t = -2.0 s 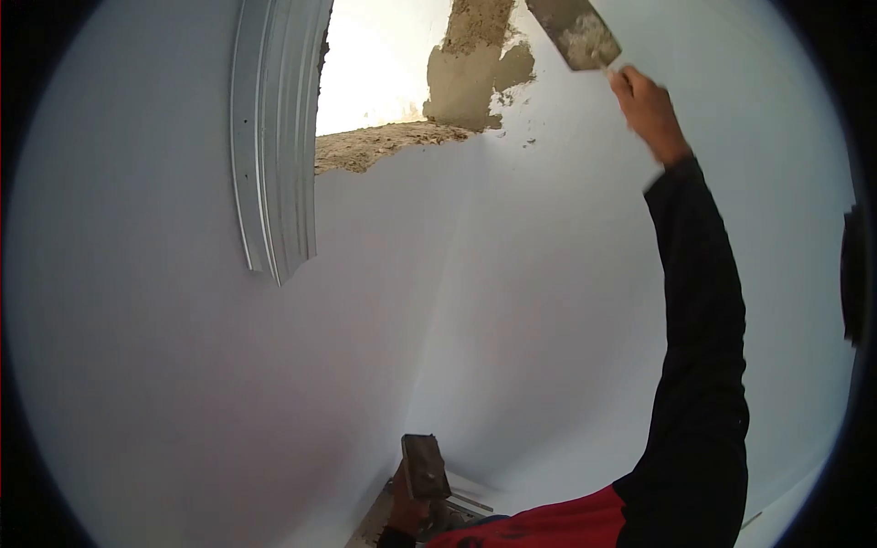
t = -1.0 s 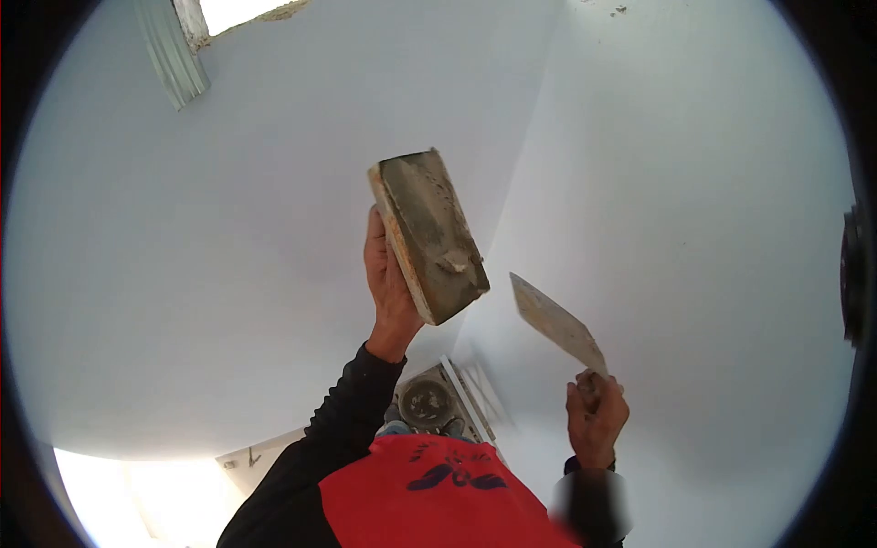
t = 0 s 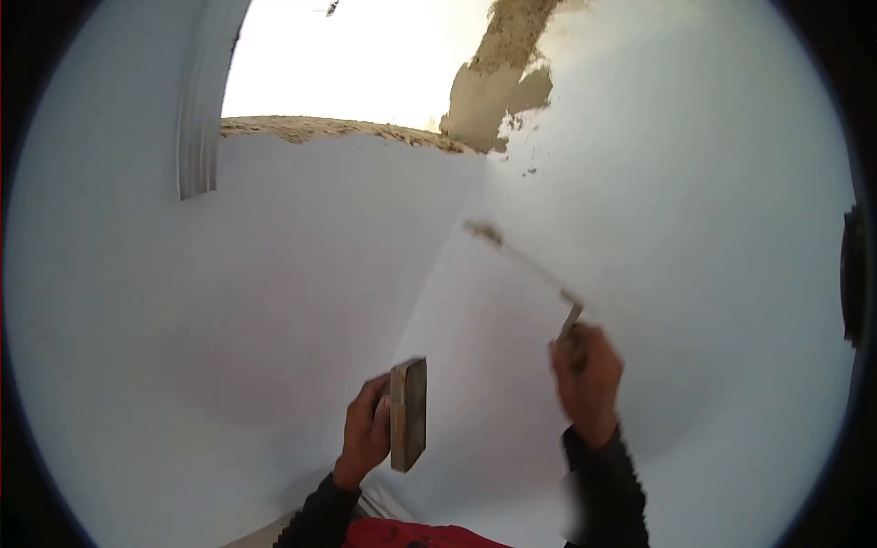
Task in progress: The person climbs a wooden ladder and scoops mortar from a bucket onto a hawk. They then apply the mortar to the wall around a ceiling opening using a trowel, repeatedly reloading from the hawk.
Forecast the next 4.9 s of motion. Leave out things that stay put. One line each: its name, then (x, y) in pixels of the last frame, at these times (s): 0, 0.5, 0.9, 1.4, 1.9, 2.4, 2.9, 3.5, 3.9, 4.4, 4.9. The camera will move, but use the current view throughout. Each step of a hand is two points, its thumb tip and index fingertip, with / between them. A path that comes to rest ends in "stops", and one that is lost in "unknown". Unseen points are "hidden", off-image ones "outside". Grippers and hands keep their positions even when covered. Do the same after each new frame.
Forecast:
metal trowel with wooden handle: (540, 273) (538, 40) (515, 42) (553, 39) (505, 37) (573, 47) (569, 56) (551, 58) (596, 329) (399, 512) (343, 504)
rectangular wooden mortar hawk: (408, 414) (363, 468) (329, 454) (325, 475) (294, 444) (268, 447) (284, 466) (304, 474) (302, 508) (301, 537) outside
left hand: (389, 397)/(393, 376) (351, 452)/(365, 445) (317, 438)/(333, 434) (309, 460)/(324, 457) (281, 429)/(295, 426) (272, 457)/(266, 432) (286, 474)/(277, 448) (287, 452)/(291, 434) (302, 479)/(303, 463) (291, 532)/(298, 536) (287, 543)/(293, 546)
right hand: (555, 346)/(570, 337) (572, 46)/(598, 65) (542, 42)/(569, 56) (589, 40)/(615, 59) (530, 40)/(556, 53) (603, 54)/(631, 74) (597, 67)/(620, 85) (580, 65)/(601, 80) (597, 405)/(596, 421) (410, 525)/(416, 527) (344, 517)/(349, 518)

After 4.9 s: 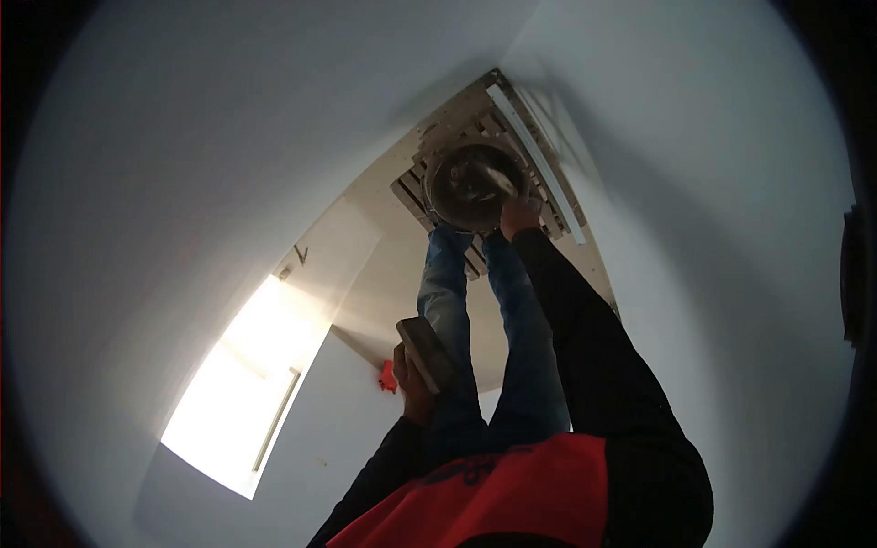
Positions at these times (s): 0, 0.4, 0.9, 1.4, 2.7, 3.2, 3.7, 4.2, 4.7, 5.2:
metal trowel with wooden handle: (500, 184) (485, 184) (479, 199) (588, 315) hidden hidden hidden hidden hidden hidden
rectangular wooden mortar hawk: (426, 353) (421, 346) (416, 336) (491, 288) hidden hidden hidden hidden hidden outside
left hand: (409, 350)/(419, 340) (406, 344)/(413, 330) (407, 337)/(410, 320) (520, 333)/(501, 267) unknown
right hand: (501, 212)/(508, 210) (474, 213)/(481, 214) (504, 230)/(508, 237) (622, 354)/(638, 346) unknown

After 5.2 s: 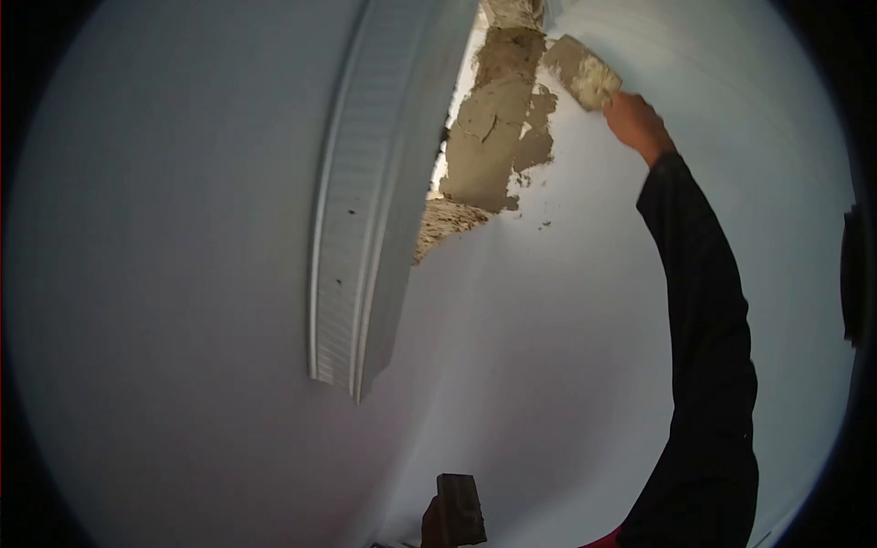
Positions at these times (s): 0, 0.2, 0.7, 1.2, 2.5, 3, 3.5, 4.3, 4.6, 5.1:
metal trowel with wooden handle: (586, 77) (500, 121) (540, 81) (546, 93) (521, 152) (544, 113) (536, 158) (560, 88) (514, 151) (512, 146)
rectangular wooden mortar hawk: (460, 510) (464, 507) (449, 513) (444, 517) (449, 522) (447, 520) (444, 519) (447, 519) (451, 514) (449, 511)
left hand: (439, 500)/(454, 497) (445, 496)/(459, 494) (424, 505)/(438, 500) (418, 506)/(434, 504) (426, 512)/(446, 513) unknown
right hand: (595, 104)/(601, 112) (542, 149)/(545, 151) (561, 112)/(565, 114) (575, 129)/(579, 135) (558, 172)/(568, 176) (572, 136)/(582, 141) (560, 174)/(577, 192) (582, 122)/(587, 125) (547, 173)/(554, 177) (545, 173)/(554, 175)

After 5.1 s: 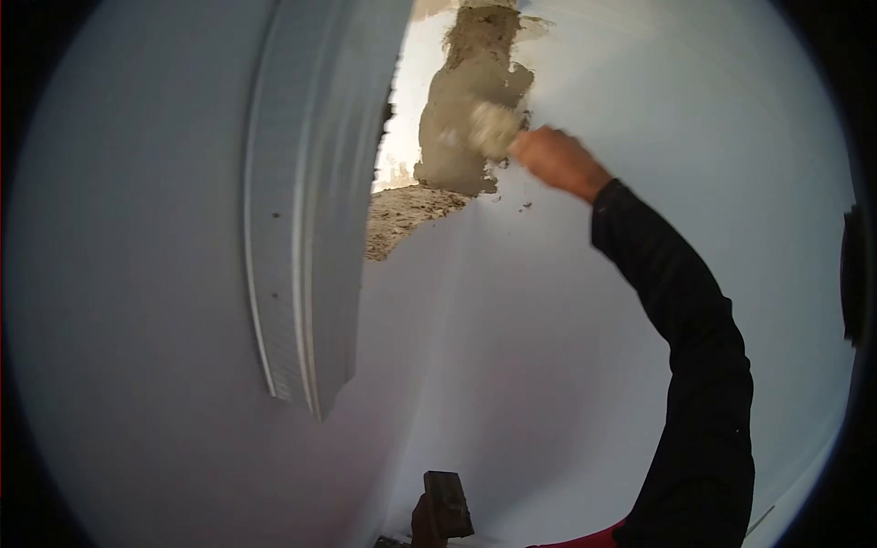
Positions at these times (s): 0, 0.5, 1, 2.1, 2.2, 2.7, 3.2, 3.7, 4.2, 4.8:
metal trowel with wooden handle: (486, 127) (512, 124) (607, 73) (568, 428) (574, 427) (554, 459) (544, 419) (600, 273) (505, 69) (501, 69)
rectangular wooden mortar hawk: (448, 504) (438, 509) (437, 508) (512, 423) (502, 428) (496, 429) (490, 440) (511, 449) (477, 483) (445, 490)
left hand: (426, 496)/(442, 494) (429, 494)/(441, 490) (426, 494)/(432, 486) (495, 420)/(497, 398) (483, 431)/(484, 405) (480, 436)/(478, 410) (472, 441)/(455, 425) (492, 436)/(496, 421) (462, 472)/(472, 462) (424, 483)/(435, 471)
right hand: (522, 153)/(531, 155) (547, 146)/(560, 154) (628, 111)/(637, 125) (603, 458)/(600, 452) (598, 455)/(597, 446) (577, 457)/(580, 445) (571, 412)/(570, 405) (620, 326)/(622, 314) (529, 83)/(549, 98) (525, 87)/(539, 98)

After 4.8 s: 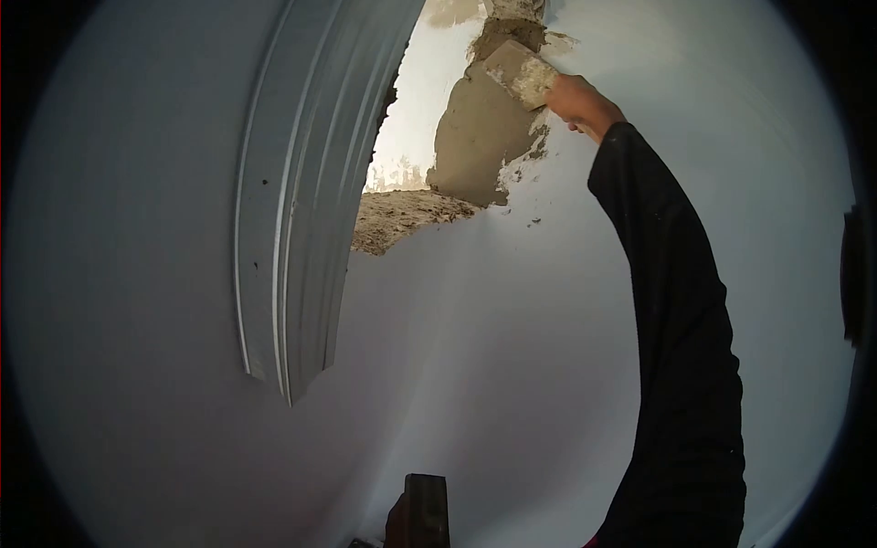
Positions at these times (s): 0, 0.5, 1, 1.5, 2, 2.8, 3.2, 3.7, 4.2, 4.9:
metal trowel with wooden handle: (526, 77) (501, 72) (527, 72) (531, 63) (466, 130) (557, 318) (553, 360) (557, 367) (572, 241) (536, 41)
rectangular wooden mortar hawk: (426, 511) (430, 513) (412, 521) (403, 530) (406, 525) (429, 442) (455, 348) (494, 360) (475, 403) (414, 481)
left hand: (405, 502)/(417, 491) (410, 504)/(426, 496) (402, 508)/(416, 500) (391, 508)/(402, 499) (393, 500)/(401, 488) (403, 430)/(423, 421) (424, 336)/(442, 319) (471, 332)/(481, 323) (459, 378)/(470, 362) (401, 469)/(415, 466)
right hand: (549, 98)/(562, 111) (519, 89)/(535, 105) (544, 102)/(553, 111) (547, 91)/(549, 96) (490, 143)/(505, 155) (596, 365)/(595, 381) (599, 397)/(598, 387) (585, 398)/(593, 381) (592, 300)/(602, 289) (544, 64)/(555, 85)

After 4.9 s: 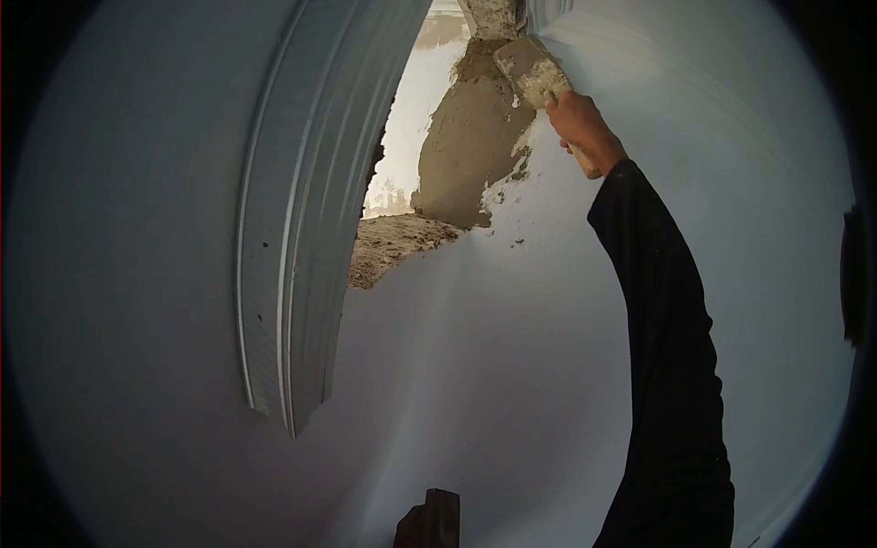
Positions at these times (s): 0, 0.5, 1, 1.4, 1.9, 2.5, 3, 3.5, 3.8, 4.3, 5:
metal trowel with wooden handle: (537, 77) (553, 86) (525, 86) (531, 96) (566, 95) (502, 128) (521, 110) (553, 85) (522, 101) (519, 87) (507, 182)
left hand: (428, 512)/(439, 507) (433, 512)/(443, 504) (427, 516)/(434, 508) (416, 518)/(424, 510) (407, 529)/(415, 520) (425, 531)/(431, 521) (426, 522)/(433, 510) (448, 519)/(443, 508) (430, 522)/(436, 513) (428, 528)/(435, 518) (414, 503)/(414, 491)
right hand: (546, 104)/(556, 125) (574, 111)/(576, 124) (536, 114)/(538, 122) (547, 132)/(550, 143) (599, 120)/(607, 138) (534, 134)/(549, 141) (547, 115)/(560, 127) (588, 107)/(592, 109) (550, 117)/(558, 125) (554, 107)/(556, 110) (550, 213)/(562, 227)

